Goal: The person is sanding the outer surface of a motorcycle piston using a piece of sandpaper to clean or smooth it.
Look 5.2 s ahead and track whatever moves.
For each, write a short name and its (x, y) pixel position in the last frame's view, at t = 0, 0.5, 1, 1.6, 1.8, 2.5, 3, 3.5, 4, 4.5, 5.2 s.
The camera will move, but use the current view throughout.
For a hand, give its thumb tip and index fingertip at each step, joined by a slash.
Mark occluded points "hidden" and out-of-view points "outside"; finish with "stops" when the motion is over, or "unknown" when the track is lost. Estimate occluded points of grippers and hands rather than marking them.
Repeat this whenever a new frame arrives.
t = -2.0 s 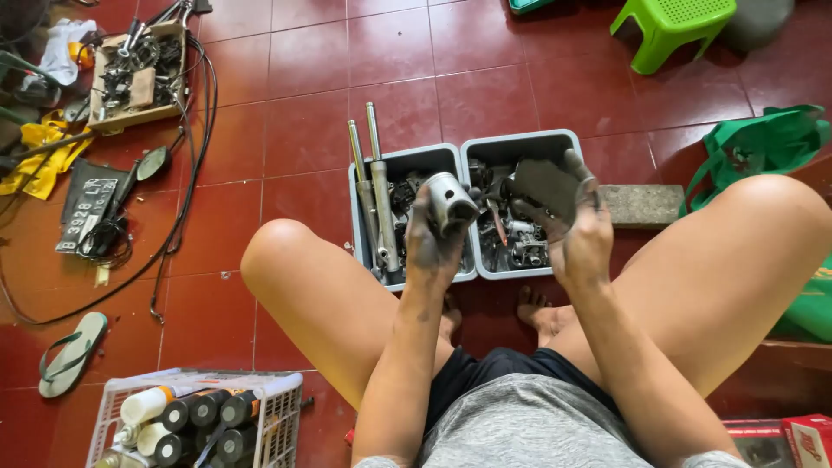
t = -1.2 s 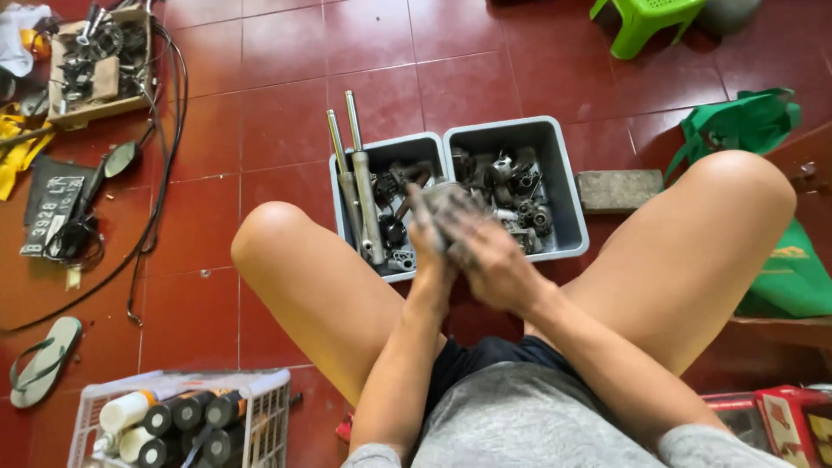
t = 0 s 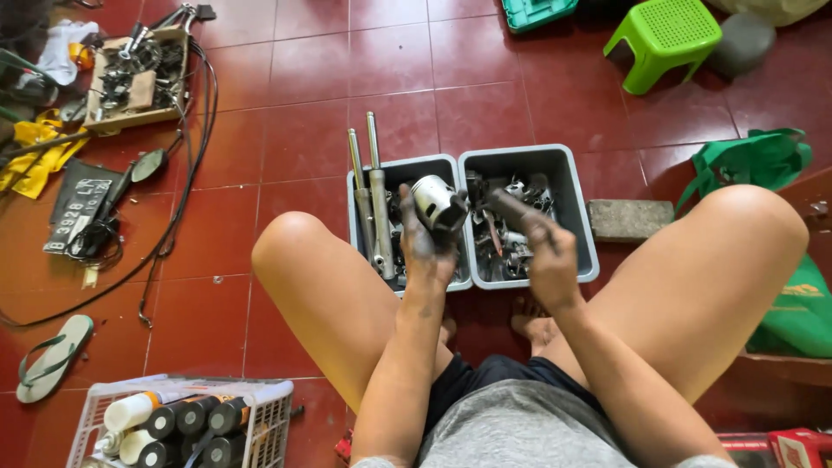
silver metal piston: (439, 203) (468, 231) (445, 217) (436, 214) (414, 195) (481, 233) (484, 227) (480, 238) (480, 234) (491, 237) (471, 204)
dark gray sandpaper piece: (516, 212) (481, 223) (463, 230) (458, 235) (516, 211) (493, 212) (520, 209) (493, 213) (511, 206) (526, 224) (578, 197)
left hand: (402, 184)/(431, 190) (441, 197)/(477, 204) (411, 201)/(429, 202) (406, 200)/(438, 204) (390, 192)/(415, 191) (512, 231)/(501, 215) (507, 238)/(486, 207) (506, 245)/(495, 224) (503, 242)/(484, 210) (518, 245)/(491, 210) (436, 194)/(482, 173)
right hand: (526, 221)/(504, 206) (481, 223)/(467, 195) (455, 267)/(438, 248) (453, 275)/(436, 250) (546, 250)/(551, 234) (489, 254)/(478, 243) (508, 230)/(491, 202) (481, 255)/(475, 237) (497, 238)/(477, 205) (513, 230)/(492, 197) (621, 187)/(594, 166)

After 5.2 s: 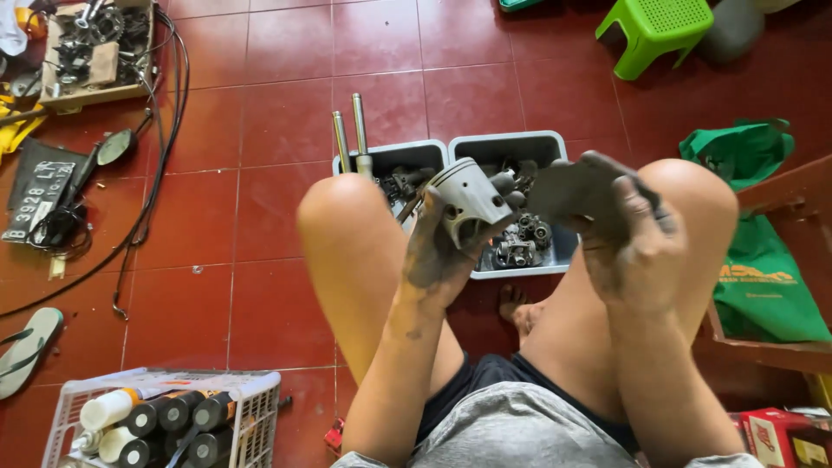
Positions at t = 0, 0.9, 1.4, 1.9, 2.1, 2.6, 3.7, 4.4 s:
silver metal piston: (468, 200) (478, 83) (474, 87) (451, 84) (461, 94) (445, 119) (444, 126) (437, 126)
dark gray sandpaper piece: (578, 194) (504, 34) (483, 29) (471, 69) (469, 55) (447, 87) (464, 118) (466, 114)
left hand: (432, 190)/(480, 166) (447, 53)/(478, 45) (455, 58)/(475, 56) (406, 58)/(420, 61) (438, 70)/(460, 68) (428, 88)/(452, 93) (424, 102)/(445, 94) (407, 83)/(430, 76)
right hand: (624, 185)/(595, 161) (514, 50)/(494, 14) (495, 75)/(477, 46) (480, 115)/(456, 87) (481, 104)/(457, 75) (463, 137)/(444, 106) (462, 164)/(440, 136) (466, 155)/(444, 132)

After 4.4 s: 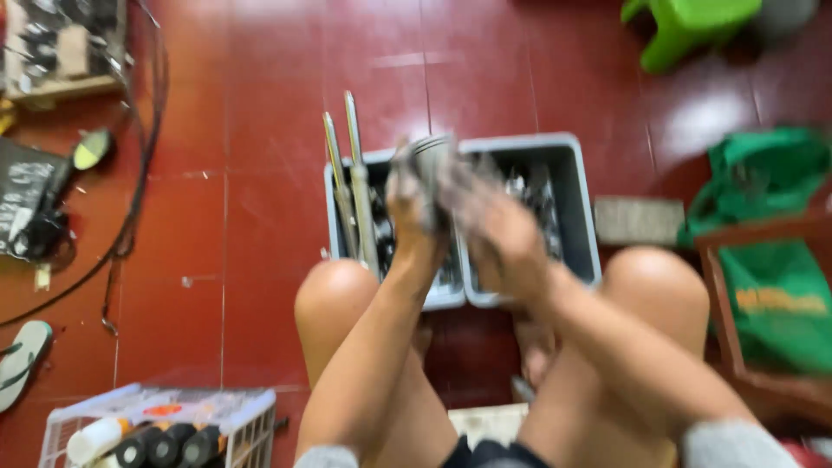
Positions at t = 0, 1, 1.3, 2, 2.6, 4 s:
silver metal piston: (435, 169) (439, 161) (445, 158) (442, 135) (451, 149) (449, 173)
dark gray sandpaper piece: (468, 179) (521, 141) (545, 132) (557, 133) (492, 141) (455, 179)
left hand: (398, 120)/(427, 110) (413, 140)/(436, 125) (400, 130)/(443, 128) (465, 158)/(432, 127) (488, 174)/(456, 140) (482, 195)/(454, 148)
right hand: (468, 229)/(441, 200) (563, 121)/(538, 117) (600, 118)/(572, 107) (604, 123)/(566, 102) (521, 219)/(497, 165) (482, 258)/(443, 200)

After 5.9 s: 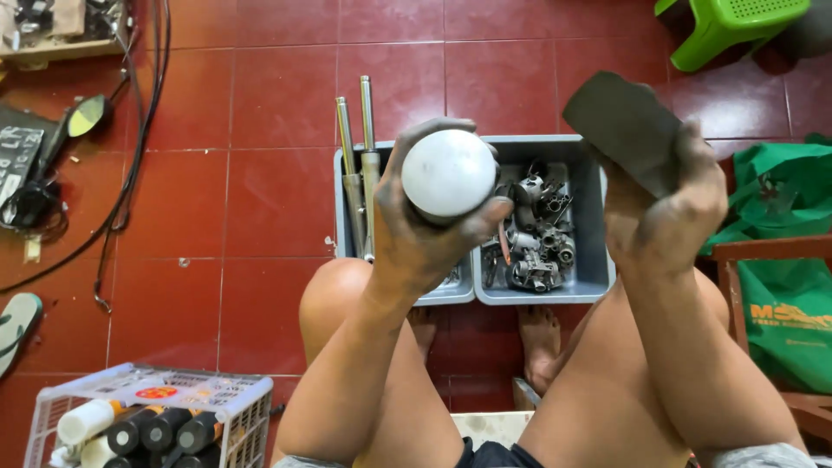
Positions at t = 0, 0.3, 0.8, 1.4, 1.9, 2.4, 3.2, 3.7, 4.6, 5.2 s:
silver metal piston: (449, 175) (493, 143) (515, 137) (502, 144) (507, 192) (492, 204) (471, 198) (492, 219) (498, 206) (488, 210)
dark gray sandpaper piece: (625, 130) (607, 109) (674, 85) (620, 117) (592, 181) (546, 213) (528, 232) (561, 208) (544, 200) (530, 246)
left hand: (504, 201)/(461, 129) (425, 118)/(504, 80) (555, 148)/(534, 93) (463, 118)/(495, 113) (484, 143)/(508, 154) (459, 157)/(496, 163) (456, 149)/(460, 151) (500, 224)/(490, 200) (458, 149)/(483, 150) (479, 184)/(476, 113)
right hand: (698, 126)/(659, 97) (679, 104)/(641, 83) (736, 115)/(714, 91) (668, 173)/(632, 136) (676, 226)/(637, 207) (538, 259)/(526, 221) (506, 233)/(502, 206) (541, 205)/(517, 214) (543, 217)/(519, 157) (517, 269)/(493, 203)

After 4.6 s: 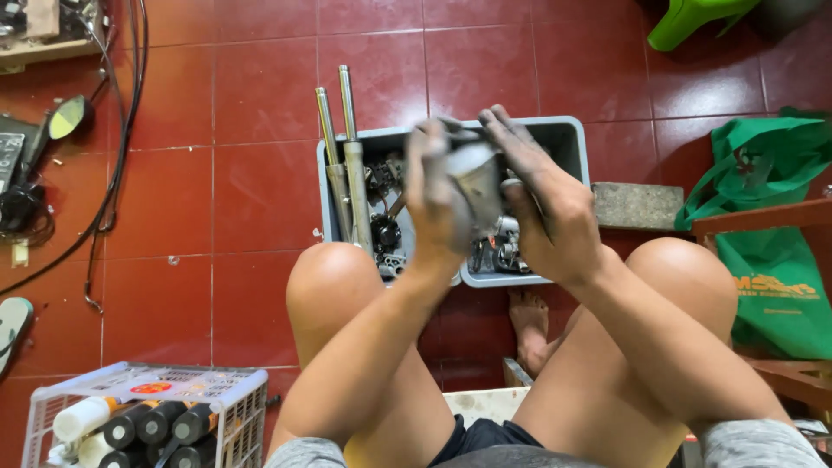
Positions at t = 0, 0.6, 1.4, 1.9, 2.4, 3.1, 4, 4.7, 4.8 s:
silver metal piston: (473, 182) (460, 182) (448, 169) (431, 129) (485, 141) (456, 148) (443, 148) (419, 122) (430, 128)
dark gray sandpaper piece: (511, 169) (498, 213) (484, 201) (534, 104) (520, 137) (481, 161) (457, 170) (525, 113) (513, 132)
left hand: (432, 127)/(457, 128) (447, 154)/(446, 89) (433, 185)/(403, 80) (366, 92)/(425, 91) (457, 115)/(475, 104) (422, 117)/(450, 116) (409, 134)/(413, 114) (383, 97)/(411, 73) (394, 101)/(429, 93)
right hand: (510, 185)/(486, 129) (485, 234)/(462, 174) (493, 229)/(461, 179) (572, 108)/(533, 100) (535, 160)/(509, 103) (486, 200)/(459, 150) (467, 204)/(443, 160) (547, 156)/(533, 102) (517, 175)/(503, 121)

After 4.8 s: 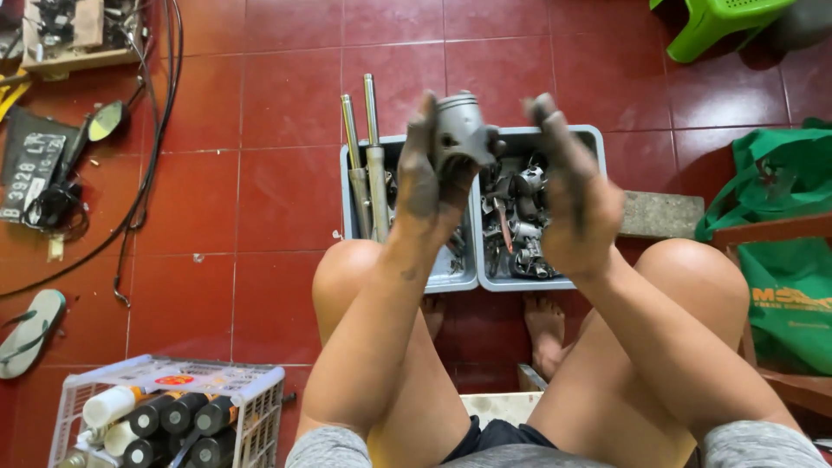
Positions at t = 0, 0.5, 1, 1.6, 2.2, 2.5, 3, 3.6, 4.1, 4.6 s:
silver metal piston: (462, 133) (457, 137) (453, 140) (449, 141) (462, 155) (473, 155) (442, 136) (483, 159) (493, 159) (467, 136)
dark gray sandpaper piece: (546, 137) (479, 148) (468, 146) (471, 156) (482, 141) (489, 117) (465, 155) (507, 162) (540, 175) (594, 118)
left hand: (429, 107)/(462, 100) (449, 131)/(464, 112) (436, 125)/(448, 115) (423, 121)/(435, 113) (434, 134)/(440, 121) (442, 136)/(446, 121) (415, 128)/(417, 111) (437, 124)/(468, 127) (430, 125)/(417, 88) (438, 99)/(470, 98)
right hand: (548, 177)/(536, 126) (478, 218)/(469, 124) (468, 248)/(461, 134) (460, 252)/(459, 135) (474, 224)/(481, 111) (477, 224)/(481, 109) (457, 256)/(469, 137) (492, 223)/(491, 115) (510, 172)/(497, 140) (615, 118)/(597, 88)

